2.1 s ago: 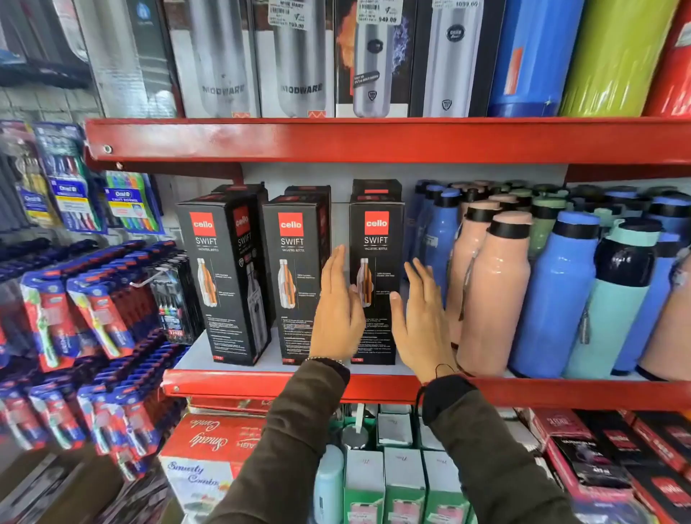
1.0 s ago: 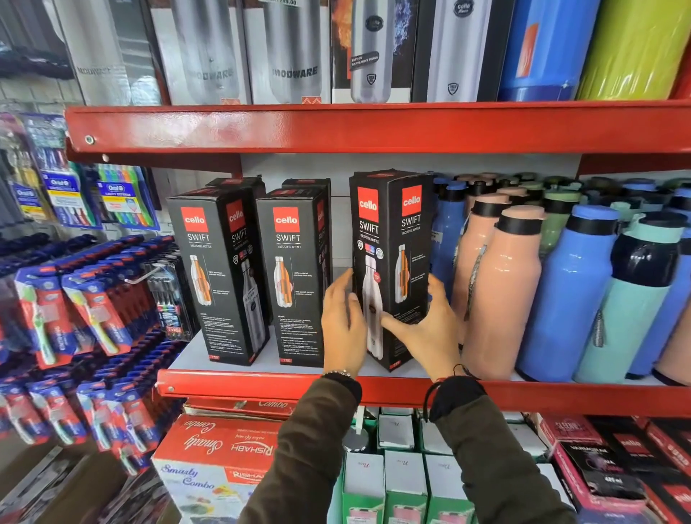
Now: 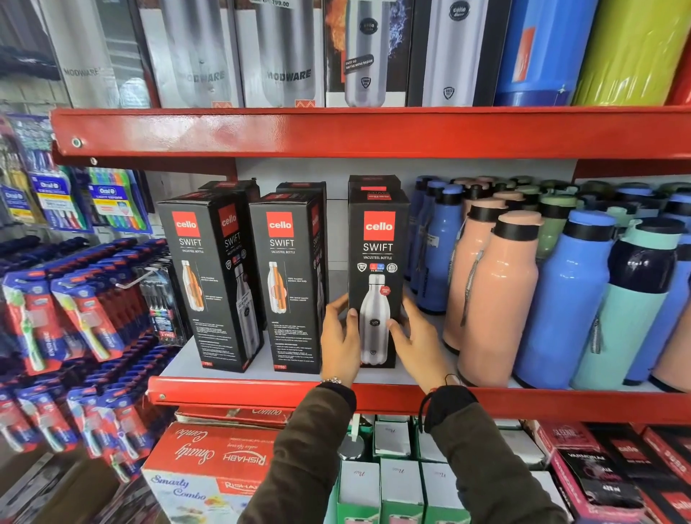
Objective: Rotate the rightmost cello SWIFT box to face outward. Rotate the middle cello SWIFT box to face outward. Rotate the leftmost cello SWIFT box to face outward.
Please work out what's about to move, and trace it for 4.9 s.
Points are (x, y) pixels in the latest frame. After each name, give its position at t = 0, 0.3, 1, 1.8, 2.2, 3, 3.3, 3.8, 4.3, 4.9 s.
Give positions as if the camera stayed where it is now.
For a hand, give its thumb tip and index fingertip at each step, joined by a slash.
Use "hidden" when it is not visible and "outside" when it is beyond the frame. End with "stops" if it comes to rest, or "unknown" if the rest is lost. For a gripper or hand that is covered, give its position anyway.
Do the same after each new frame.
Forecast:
black cello SWIFT bottle box: (208, 283) (208, 283) (208, 283) (208, 283) (208, 283) (208, 283) (208, 283) (208, 283) (208, 283) (211, 268)
left hand: (350, 314)/(348, 298) (352, 311)/(348, 296) (265, 295)/(254, 276) (248, 306)/(270, 300) (258, 301)/(264, 287) (265, 316)/(267, 301) (265, 318)/(267, 301) (249, 318)/(245, 296) (182, 308)/(168, 290) (149, 310)/(180, 304)
right hand: (392, 323)/(400, 286) (390, 321)/(397, 291) (325, 317)/(332, 293) (268, 324)/(311, 296) (275, 330)/(321, 288) (315, 325)/(321, 294) (312, 323)/(317, 293) (306, 315)/(312, 296) (224, 325)/(242, 298) (176, 330)/(230, 291)

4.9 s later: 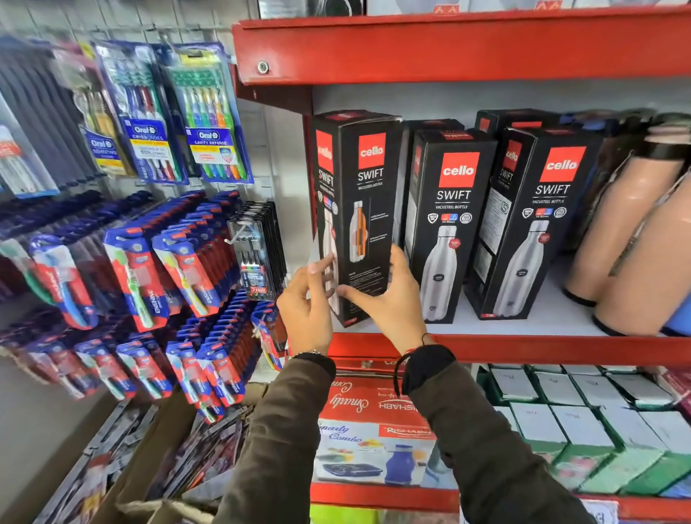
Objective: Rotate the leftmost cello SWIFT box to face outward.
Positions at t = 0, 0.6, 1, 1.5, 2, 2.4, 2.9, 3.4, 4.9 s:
black cello SWIFT bottle box: (446, 228) (446, 228) (446, 228) (446, 228) (446, 228) (446, 228) (446, 228) (442, 236) (428, 240)
black cello SWIFT bottle box: (358, 219) (346, 222) (346, 231) (348, 234) (350, 241) stops
left hand: (309, 266)/(331, 259) (316, 264)/(320, 245) (321, 274)/(325, 255) (325, 274)/(326, 259) (324, 284)/(327, 268) (329, 292)/(315, 268) (415, 272)/(396, 253) (418, 280)/(405, 271) (502, 270)/(485, 264)
right hand: (338, 287)/(377, 245) (348, 284)/(383, 235) (367, 286)/(377, 242) (369, 272)/(373, 254) (374, 282)/(377, 264) (420, 279)/(426, 261) (458, 271)/(467, 257) (458, 284)/(460, 271) (539, 277)/(527, 269)

